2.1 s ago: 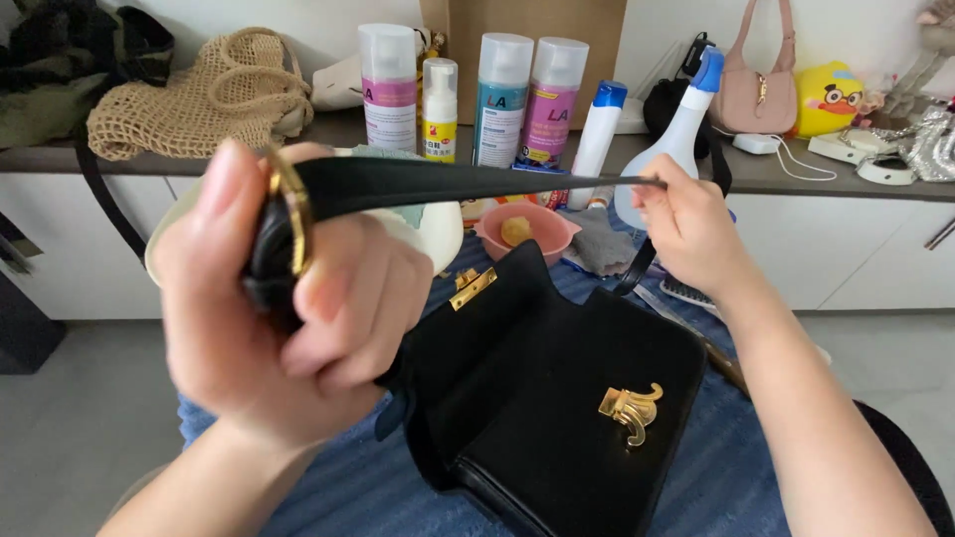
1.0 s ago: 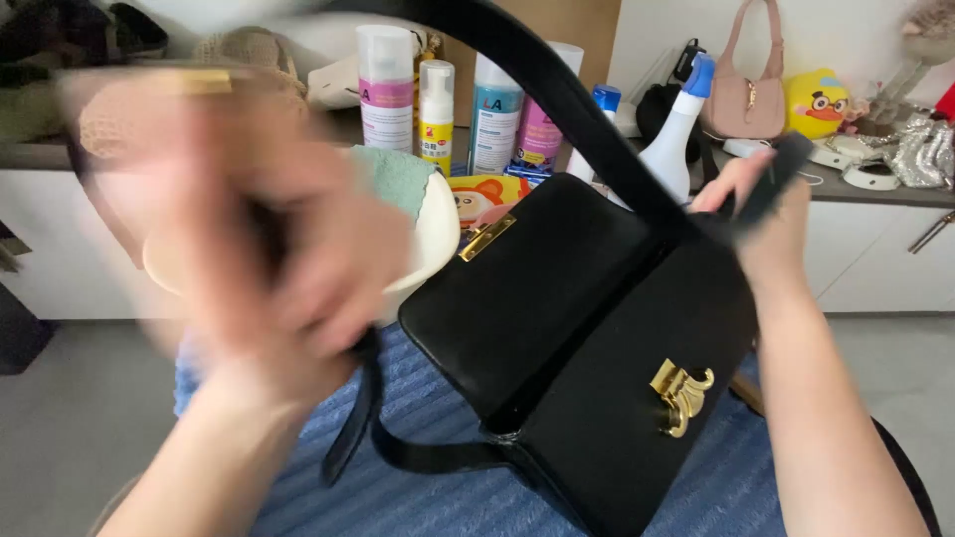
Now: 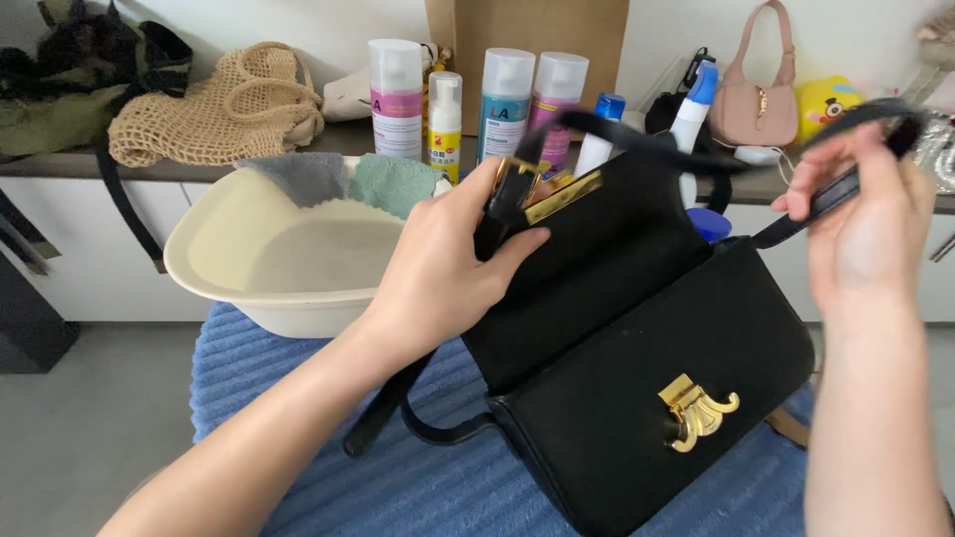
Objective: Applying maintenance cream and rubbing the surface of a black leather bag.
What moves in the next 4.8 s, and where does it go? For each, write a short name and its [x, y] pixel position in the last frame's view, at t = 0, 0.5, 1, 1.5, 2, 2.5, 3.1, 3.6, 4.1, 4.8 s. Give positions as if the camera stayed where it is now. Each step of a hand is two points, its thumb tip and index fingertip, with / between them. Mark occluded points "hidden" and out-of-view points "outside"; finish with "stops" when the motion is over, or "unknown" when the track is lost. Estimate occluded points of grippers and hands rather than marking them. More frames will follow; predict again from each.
black leather handbag with gold clasp: [634, 358] [596, 320] [580, 354] [648, 324] [586, 357] [542, 356] [623, 326] [510, 329] [557, 339] [609, 324]
left hand: [542, 230]/[532, 195] [598, 174]/[586, 122] [572, 187]/[559, 172] [566, 195]/[550, 179] [573, 210]/[572, 190] [541, 170]/[543, 166] [543, 185]/[530, 176] [523, 188]/[521, 167] [514, 169]/[505, 162] [535, 188]/[525, 187]
right hand: [872, 125]/[826, 165] [831, 206]/outside [595, 292]/[634, 153] [419, 477]/[364, 322] [635, 317]/[635, 206] [536, 316]/[543, 165] outside/[256, 345] [488, 360]/[439, 182] [543, 330]/[438, 203] outside/[207, 422]

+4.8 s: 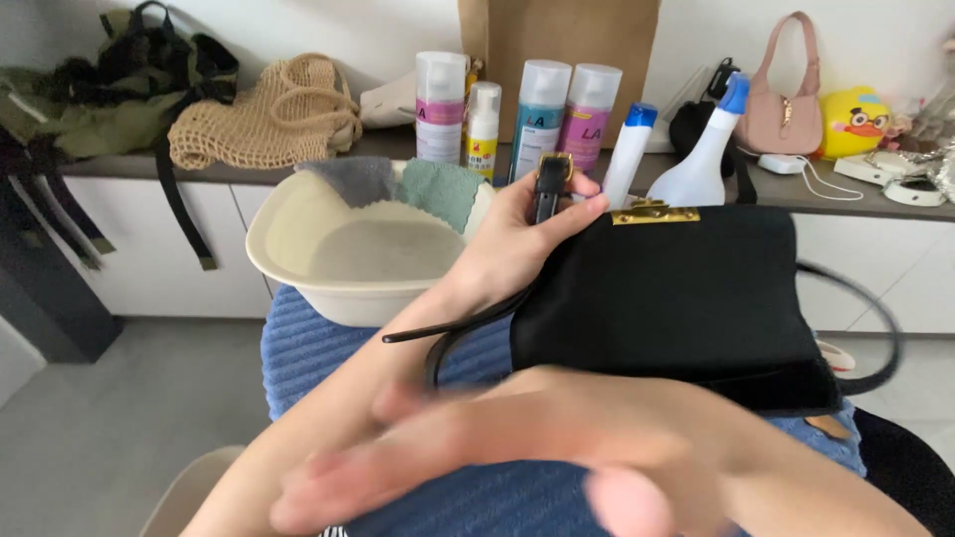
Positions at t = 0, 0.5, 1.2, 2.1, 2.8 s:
black leather handbag with gold clasp: [664, 321] [626, 330] [653, 328] [656, 341] [643, 339]
left hand: [599, 199]/[587, 198] [598, 194]/[578, 183] [623, 233]/[581, 186] [628, 237]/[593, 193] [567, 291]/[602, 266]
right hand: [485, 497]/[370, 374] [663, 324]/[637, 238] [723, 182]/[733, 205] [665, 222]/[706, 223] [750, 329]/[683, 297]

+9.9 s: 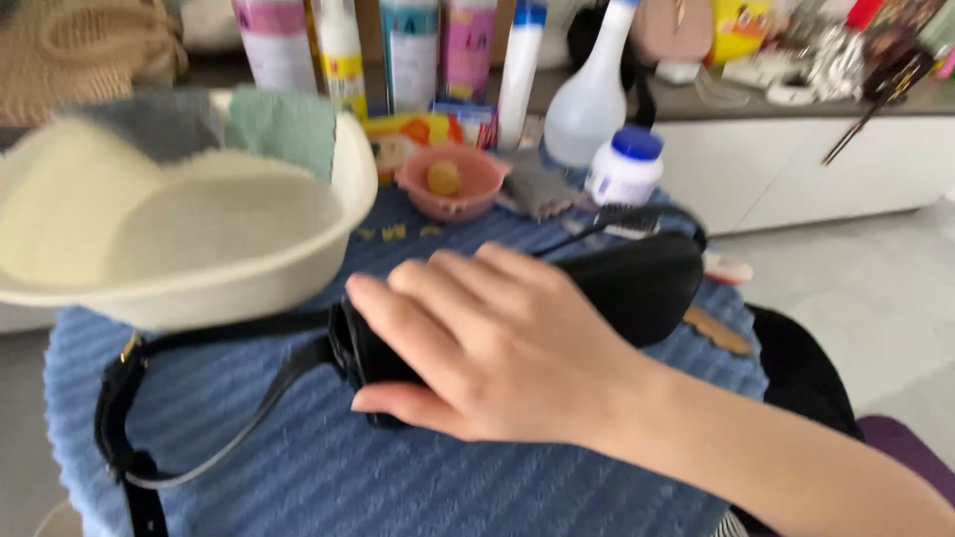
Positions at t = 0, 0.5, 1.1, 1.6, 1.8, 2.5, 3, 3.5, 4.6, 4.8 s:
black leather handbag with gold clasp: [597, 298] [466, 336] [540, 338] [554, 301] [546, 301] [479, 341] [522, 324] [494, 322] [480, 334] [494, 335]
right hand: [352, 399]/[362, 286] [496, 322]/[498, 246] [563, 219]/[570, 249] [602, 227]/[616, 242] [627, 226]/[621, 236] [483, 244]/[513, 249] [533, 248]/[604, 257] [482, 280]/[560, 249] [531, 358]/[548, 324] [545, 341]/[590, 276]

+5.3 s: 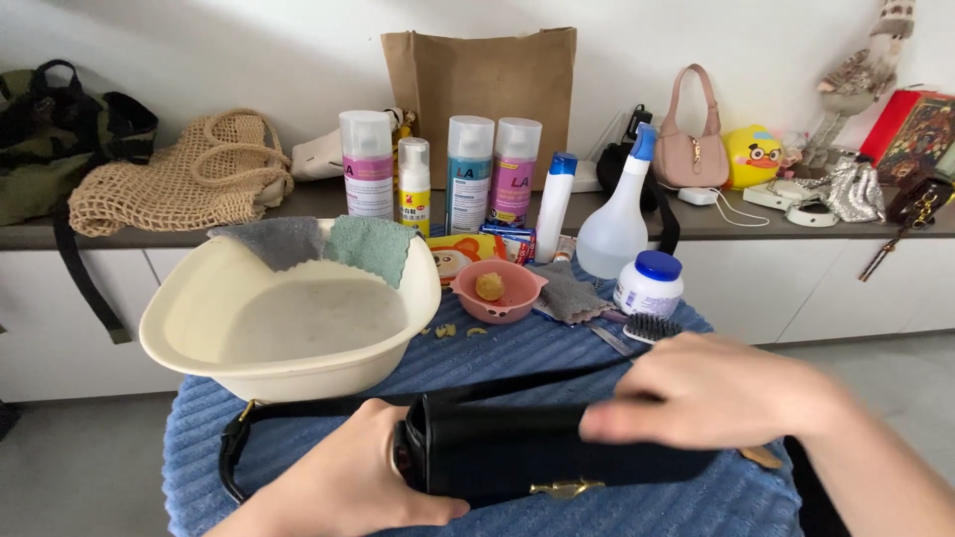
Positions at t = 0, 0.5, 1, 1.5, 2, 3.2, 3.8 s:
black leather handbag with gold clasp: [545, 447] [542, 486] [547, 457] [571, 443] [553, 422] [558, 419] [562, 411]
left hand: [462, 509]/[460, 461] [469, 514]/[436, 479] [459, 514]/[462, 431] [415, 477]/[389, 412] [404, 420]/[424, 417] [428, 408]/[440, 359] [441, 341]/[453, 330]
right hand: [587, 428]/[650, 435] [597, 535]/[475, 447] [606, 459]/[617, 400] [678, 454]/[724, 336] [625, 425]/[610, 360] [668, 394]/[654, 424] [651, 420]/[646, 386]

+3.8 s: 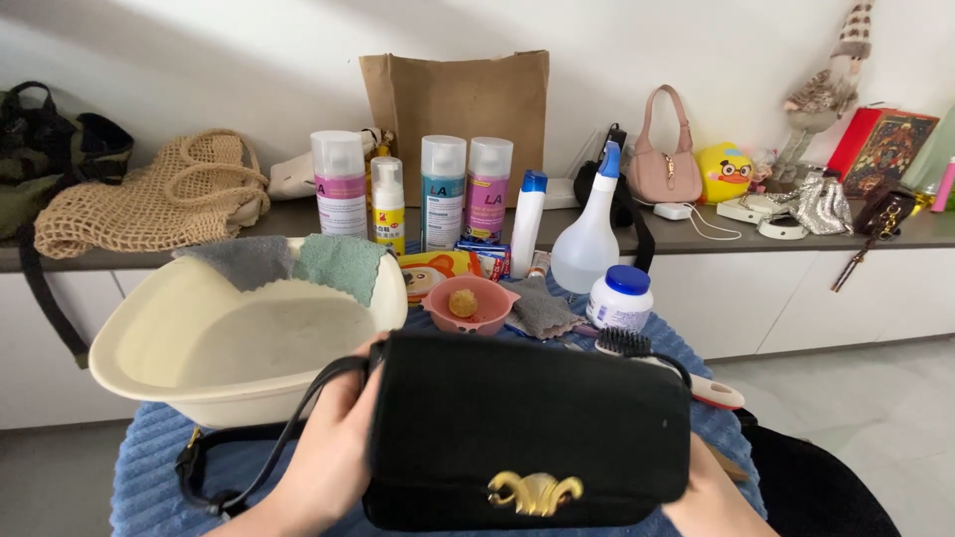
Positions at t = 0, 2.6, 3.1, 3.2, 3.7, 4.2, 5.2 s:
black leather handbag with gold clasp: [530, 430] hidden hidden hidden [571, 440] [492, 450] [524, 488]

